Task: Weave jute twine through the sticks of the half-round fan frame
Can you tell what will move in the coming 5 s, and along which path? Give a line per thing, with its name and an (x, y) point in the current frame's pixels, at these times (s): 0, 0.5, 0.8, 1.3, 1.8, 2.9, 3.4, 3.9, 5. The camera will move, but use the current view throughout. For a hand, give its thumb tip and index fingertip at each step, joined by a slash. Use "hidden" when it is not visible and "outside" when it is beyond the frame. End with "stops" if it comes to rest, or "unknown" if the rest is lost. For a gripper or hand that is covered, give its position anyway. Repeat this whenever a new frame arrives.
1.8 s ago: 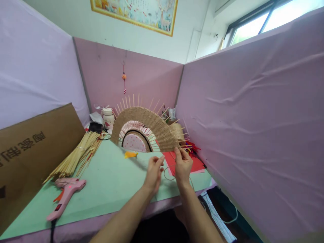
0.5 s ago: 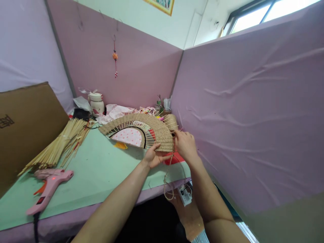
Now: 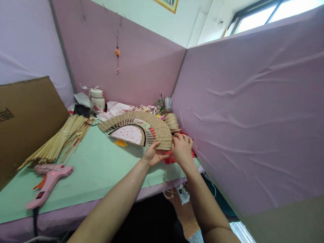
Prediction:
half-round woven fan frame: (140, 117) (140, 117) (140, 117) (140, 119) (140, 119) (144, 122) stops
jute twine strand: (170, 161) (170, 164) (169, 165) (174, 155) (172, 157) (181, 156) (176, 152) (181, 153) (179, 151)
left hand: (161, 142)/(168, 139) (160, 141)/(166, 139) (160, 142)/(167, 139) (160, 142)/(166, 140) (159, 142)/(165, 140) (168, 153)/(170, 153) stops
right hand: (176, 141)/(173, 139) (183, 149)/(181, 143) (172, 155)/(175, 155) (174, 154)/(172, 152) (174, 160)/(170, 159) (182, 155)/(182, 158) (172, 149)/(172, 151) (182, 152)/(181, 154) (176, 149)/(178, 154)

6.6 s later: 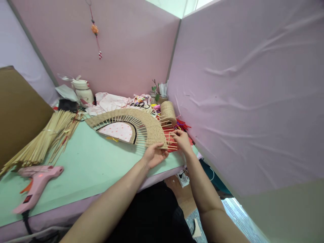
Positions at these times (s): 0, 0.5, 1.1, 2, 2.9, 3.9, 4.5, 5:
half-round woven fan frame: (136, 114) (134, 117) (134, 120) (133, 121) (132, 127) (131, 126) (128, 122) (142, 124)
jute twine strand: (172, 134) (163, 137) (165, 137) (158, 136) (160, 132) (153, 136) (147, 128) (147, 135)
left hand: (164, 145)/(166, 142) (160, 150)/(162, 147) (153, 156)/(159, 152) (151, 159)/(159, 149) (141, 169)/(152, 158) (138, 171)/(152, 159) (134, 170)/(135, 166) (139, 175)/(135, 165)
right hand: (169, 132)/(171, 135) (161, 136)/(163, 139) (166, 136)/(169, 141) (154, 133)/(154, 137) (159, 131)/(164, 135) (147, 131)/(148, 138) (143, 126)/(147, 133) (157, 126)/(163, 137)

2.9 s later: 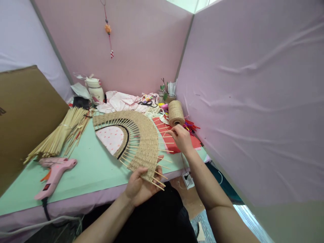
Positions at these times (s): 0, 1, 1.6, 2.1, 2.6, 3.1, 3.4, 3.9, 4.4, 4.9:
half-round woven fan frame: (141, 125) (140, 124) (137, 120) (152, 123) (155, 109) (144, 117) (137, 118) (122, 125) (113, 126) (114, 125)
jute twine strand: (169, 132) (160, 135) (155, 127) (156, 134) (156, 141) (157, 149) (154, 150) (148, 151) (132, 152) (126, 123)
left hand: (149, 167)/(160, 157) (146, 169)/(160, 158) (142, 168)/(143, 164) (148, 173)/(143, 163) (145, 151)/(142, 145) (139, 151)/(132, 150) (136, 121)/(134, 107) (131, 129)/(135, 118) (130, 133)/(126, 123) (131, 132)/(128, 124)
right hand: (168, 131)/(171, 135) (155, 130)/(155, 137) (152, 125)/(155, 132) (167, 125)/(172, 137) (167, 121)/(169, 129) (155, 122)/(157, 129) (149, 125)/(151, 131) (136, 125)/(140, 129) (120, 125)/(130, 127) (126, 116)/(133, 118)

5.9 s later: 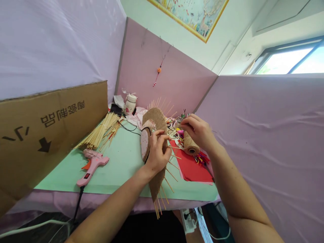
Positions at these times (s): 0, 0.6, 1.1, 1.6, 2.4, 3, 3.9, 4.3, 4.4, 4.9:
half-round woven fan frame: (158, 138) (158, 137) (159, 138) (156, 140) (159, 142) (160, 142) (161, 142) (161, 143) (161, 143) (169, 137)
jute twine strand: (177, 128) (177, 119) (170, 124) (168, 122) (169, 118) (168, 116) (171, 104) (169, 108) (165, 111) (164, 112)
left hand: (167, 147)/(170, 140) (167, 147)/(170, 140) (169, 147)/(172, 141) (166, 145)/(164, 127) (165, 131)/(167, 124) (170, 133)/(170, 125) (174, 133)/(171, 126) (175, 133)/(171, 126) (175, 134)/(171, 126) (160, 115)/(161, 111)
right hand: (182, 125)/(182, 128) (178, 115)/(179, 118) (168, 118)/(169, 122) (168, 119)/(168, 123) (169, 111)/(169, 106) (165, 109)/(168, 107) (169, 96)/(168, 96) (166, 102)/(168, 103) (162, 108)/(164, 110) (158, 111)/(160, 114)

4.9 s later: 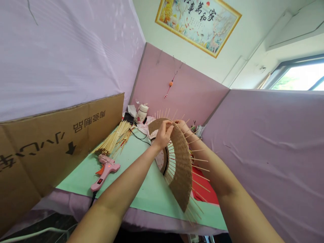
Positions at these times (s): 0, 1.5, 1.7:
right hand: (169, 121)/(171, 125) (173, 118)/(175, 121) (175, 115)/(177, 118)

